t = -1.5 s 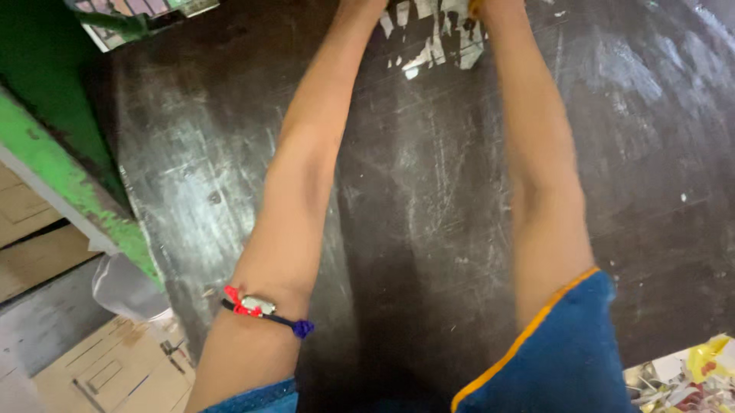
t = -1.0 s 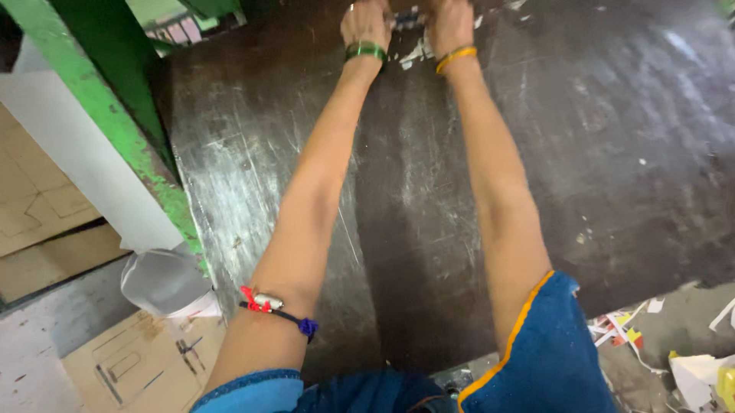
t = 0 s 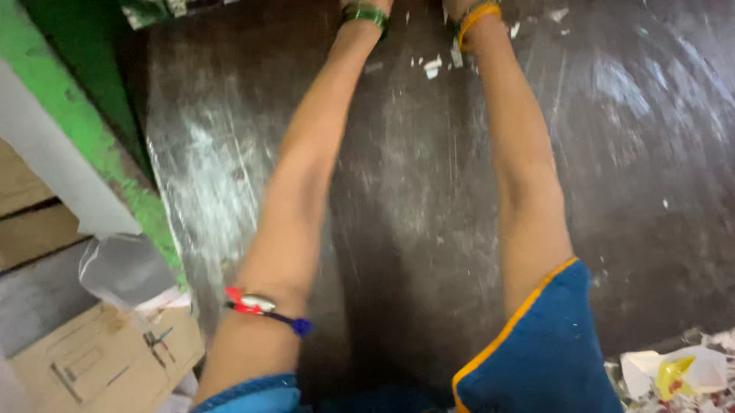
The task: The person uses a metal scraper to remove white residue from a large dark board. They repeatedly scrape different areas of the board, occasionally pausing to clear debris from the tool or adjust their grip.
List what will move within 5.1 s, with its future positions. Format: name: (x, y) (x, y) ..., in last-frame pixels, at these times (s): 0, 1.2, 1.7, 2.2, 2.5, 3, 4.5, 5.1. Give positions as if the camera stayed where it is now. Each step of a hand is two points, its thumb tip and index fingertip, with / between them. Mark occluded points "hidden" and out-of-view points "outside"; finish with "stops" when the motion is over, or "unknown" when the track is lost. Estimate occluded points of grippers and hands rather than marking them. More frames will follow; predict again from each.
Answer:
blue metal scraper blade: hidden hidden (413, 75) (536, 174) (652, 197) (643, 198) (659, 265) (599, 307)

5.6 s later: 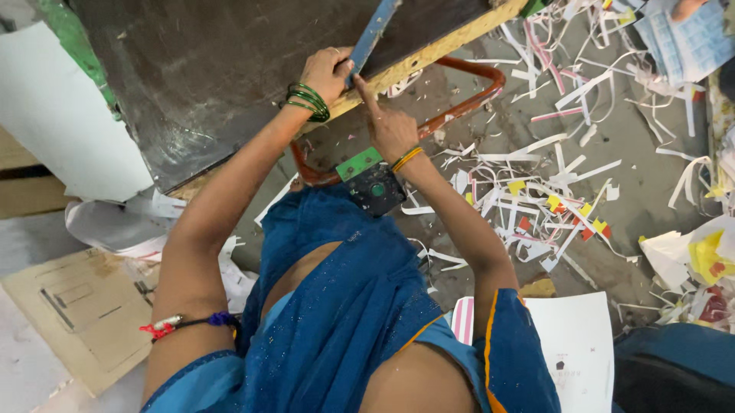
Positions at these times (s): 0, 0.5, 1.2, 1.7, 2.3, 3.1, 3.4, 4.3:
blue metal scraper blade: (371, 38) (372, 50) (365, 72) (359, 75) (358, 78) (351, 101) (347, 98) (308, 76)
left hand: (351, 64)/(355, 53) (354, 79)/(356, 51) (357, 130)/(359, 130) (356, 120)/(352, 141) (354, 116)/(353, 136) (346, 140)/(342, 159) (341, 143)/(336, 164) (313, 123)/(310, 144)
right hand: (375, 119)/(364, 77) (371, 120)/(368, 76) (369, 145)/(363, 106) (380, 126)/(364, 88) (397, 98)/(366, 59) (416, 94)/(435, 50) (466, 66)/(463, 70) (427, 64)/(438, 54)

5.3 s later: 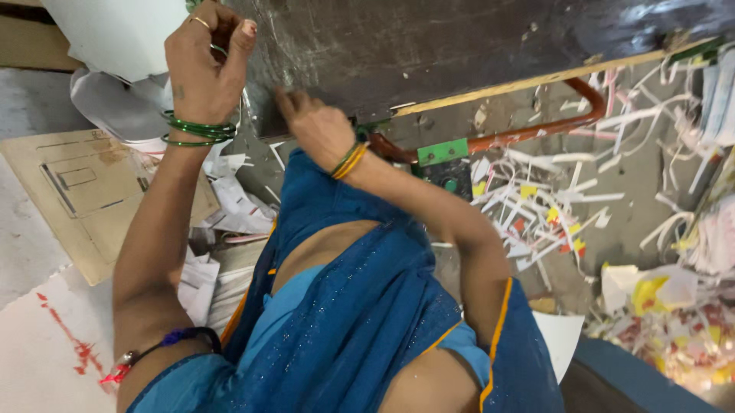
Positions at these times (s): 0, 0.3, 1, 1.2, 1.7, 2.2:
blue metal scraper blade: hidden hidden hidden hidden (679, 70) outside
right hand: (301, 116)/(286, 89) (392, 82)/(391, 80) (572, 109)/(575, 113) (602, 105)/(603, 109) (669, 91)/(696, 72) outside

